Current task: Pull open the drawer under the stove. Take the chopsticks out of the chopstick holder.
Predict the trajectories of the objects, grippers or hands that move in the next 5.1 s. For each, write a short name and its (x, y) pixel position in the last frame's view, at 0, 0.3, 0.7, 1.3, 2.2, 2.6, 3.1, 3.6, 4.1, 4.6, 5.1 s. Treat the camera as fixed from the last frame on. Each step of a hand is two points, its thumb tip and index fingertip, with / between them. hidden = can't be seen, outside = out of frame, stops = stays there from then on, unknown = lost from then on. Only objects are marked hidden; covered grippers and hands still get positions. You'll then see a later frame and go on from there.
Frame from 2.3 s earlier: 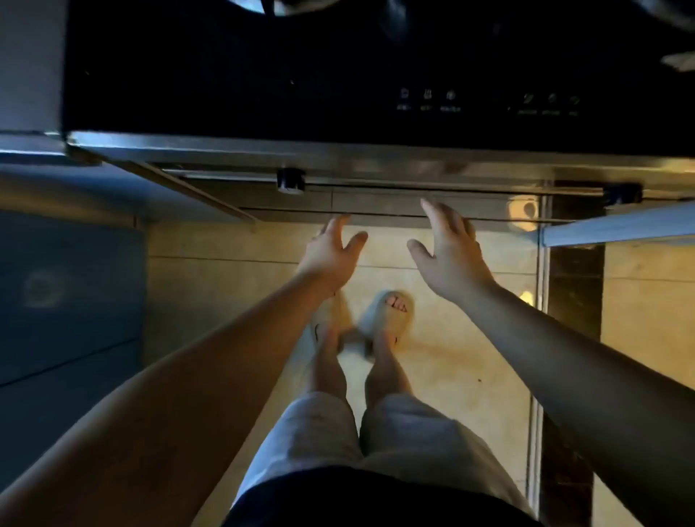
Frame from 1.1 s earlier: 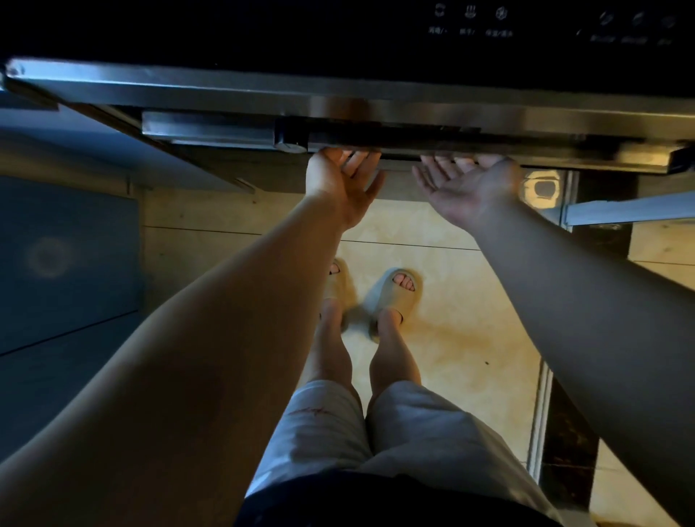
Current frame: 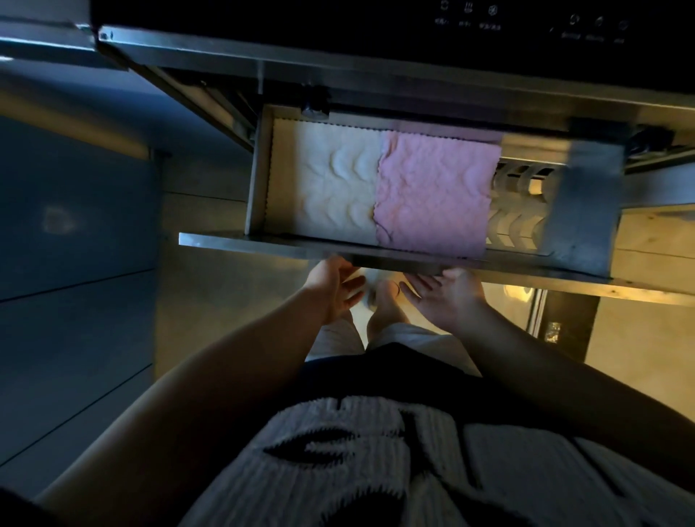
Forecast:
steel drawer lined with white and pink cloths: (434, 201) (431, 206) (311, 280) stops
left hand: (350, 268)/(358, 266) (347, 273)/(359, 276) (327, 297)/(330, 307) (123, 444)/(62, 425) outside outside outside outside outside outside outside
right hand: (440, 269)/(419, 267) (431, 276)/(413, 280) (384, 251)/(386, 256) (165, 404)/(101, 356) outside outside outside outside outside outside outside

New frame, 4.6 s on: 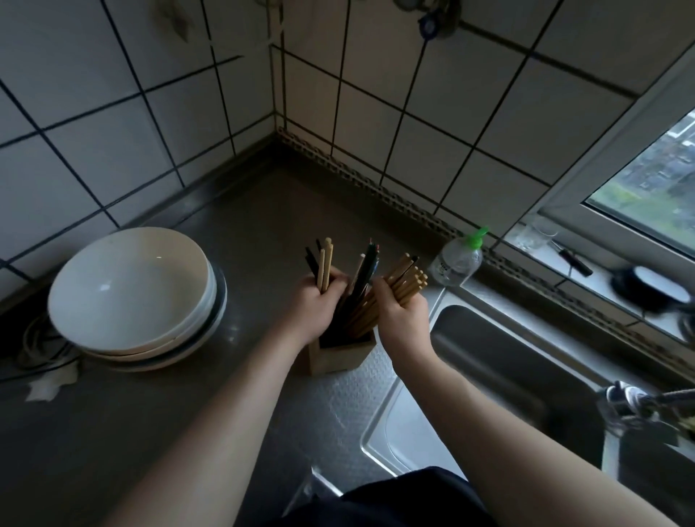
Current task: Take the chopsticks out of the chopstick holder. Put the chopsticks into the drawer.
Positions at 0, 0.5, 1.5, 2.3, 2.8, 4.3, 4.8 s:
small bunch of mostly wooden chopsticks: (324, 280) (316, 281) (333, 316) hidden hidden outside outside
large bunch of light wooden chopsticks: (386, 299) (403, 309) (653, 375) hidden hidden hidden outside
left hand: (343, 277)/(349, 287) (334, 264)/(347, 257) (368, 272)/(379, 220) unknown
right hand: (378, 278)/(369, 293) (416, 274)/(402, 267) outside unknown

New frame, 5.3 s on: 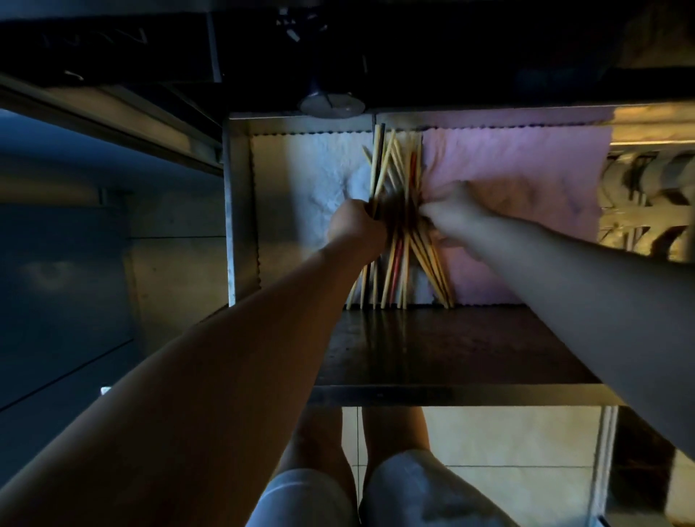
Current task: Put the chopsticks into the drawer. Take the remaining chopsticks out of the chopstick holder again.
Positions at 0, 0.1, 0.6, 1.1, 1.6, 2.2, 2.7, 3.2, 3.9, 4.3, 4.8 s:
small bunch of mostly wooden chopsticks: (375, 212) (374, 214) (362, 224) (362, 224) (362, 224) hidden hidden hidden hidden hidden hidden
large bunch of light wooden chopsticks: (410, 223) (415, 223) (401, 233) stops
left hand: (382, 218)/(378, 224) (379, 222)/(375, 223) (397, 270)/(355, 235) unknown
right hand: (422, 210)/(424, 204) (427, 214)/(430, 207) (465, 253)/(481, 185) unknown

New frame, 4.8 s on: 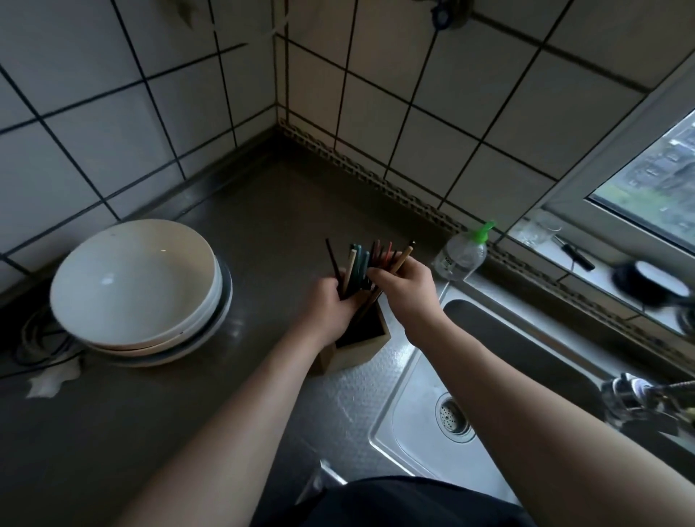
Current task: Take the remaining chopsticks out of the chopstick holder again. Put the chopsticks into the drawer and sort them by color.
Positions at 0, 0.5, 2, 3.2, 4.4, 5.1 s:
bunch of dark green and black chopsticks: (350, 280) (339, 280) outside hidden outside outside
bunch of red, black and wooden chopsticks: (388, 277) (401, 295) outside hidden hidden outside
left hand: (369, 289)/(367, 290) (358, 279)/(361, 282) outside unknown
right hand: (371, 272)/(369, 263) (383, 274)/(383, 291) outside unknown

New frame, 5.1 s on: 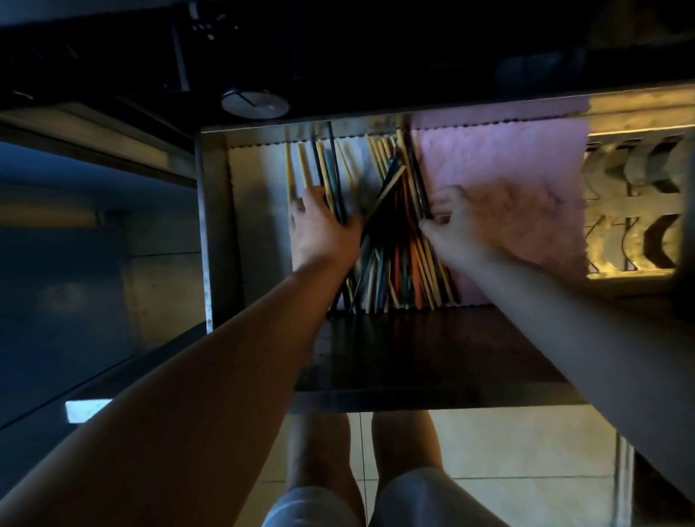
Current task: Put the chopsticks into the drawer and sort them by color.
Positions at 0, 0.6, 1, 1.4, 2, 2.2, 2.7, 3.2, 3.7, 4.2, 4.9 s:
small bunch of mostly wooden chopsticks: (307, 201) (290, 205) (284, 212) (297, 207) (294, 205) (287, 210) (286, 214) (275, 216) (288, 214) (372, 214) (352, 215)
large bunch of light wooden chopsticks: (404, 223) (404, 223) (404, 223) (404, 223) (404, 223) (404, 223) (404, 223) (404, 223) (392, 214) (438, 216) (423, 210)
bunch of dark green and black chopsticks: (353, 228) (338, 221) stops
bunch of red, black and wooden chopsticks: (421, 223) (413, 222) (407, 219) (405, 221) stops
left hand: (356, 212)/(325, 195) (339, 215)/(328, 206) (306, 231)/(282, 216) (320, 214)/(315, 213) (318, 213)/(314, 216) (318, 218)/(316, 221) (339, 227)/(325, 229) (314, 220)/(315, 227) (320, 212)/(326, 222) (397, 225)/(378, 225) (357, 213)/(365, 229)
right hand: (417, 218)/(421, 206) (407, 222)/(413, 199) (388, 221)/(387, 200) (388, 223)/(388, 202) (363, 200)/(362, 184) (366, 200)/(364, 187) (353, 202)/(368, 196) (353, 205)/(367, 197) (379, 180)/(381, 196) (430, 192)/(427, 204) (419, 212)/(420, 214)

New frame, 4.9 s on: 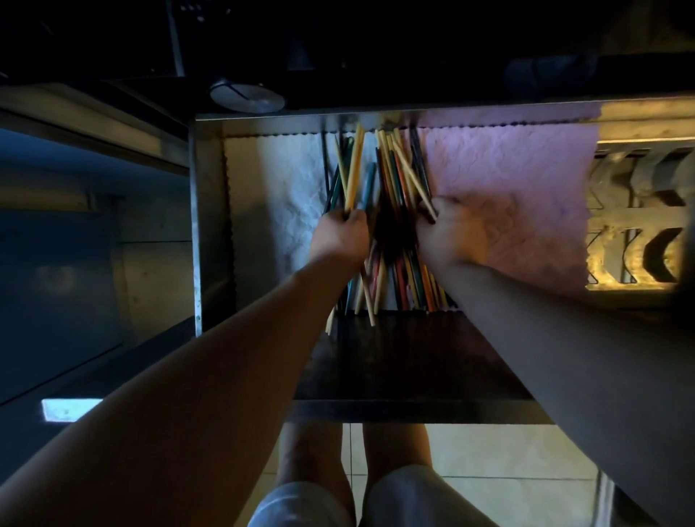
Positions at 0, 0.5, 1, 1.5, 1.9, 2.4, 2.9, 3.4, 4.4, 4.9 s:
small bunch of mostly wooden chopsticks: (351, 217) (345, 221) (344, 222) (360, 221) (370, 215) (374, 213) (343, 223) (337, 230) (334, 229) (329, 230)
large bunch of light wooden chopsticks: (424, 212) (419, 212) (430, 206) (443, 204) (448, 208) (449, 215) (431, 209) (417, 214) (427, 205) (431, 207)
left hand: (356, 212)/(364, 228) (352, 218)/(362, 230) (350, 223)/(361, 216) (378, 214)/(376, 221) (392, 211)/(383, 221) (400, 206)/(386, 217) (351, 212)/(359, 220) (342, 223)/(353, 221) (344, 212)/(350, 220) (346, 211)/(350, 222)
right hand: (420, 214)/(420, 215) (408, 211)/(416, 214) (421, 198)/(420, 214) (428, 185)/(419, 207) (435, 192)/(432, 215) (429, 207)/(434, 220) (414, 217)/(417, 219) (406, 221)/(420, 213) (412, 202)/(420, 212) (415, 206)/(431, 201)

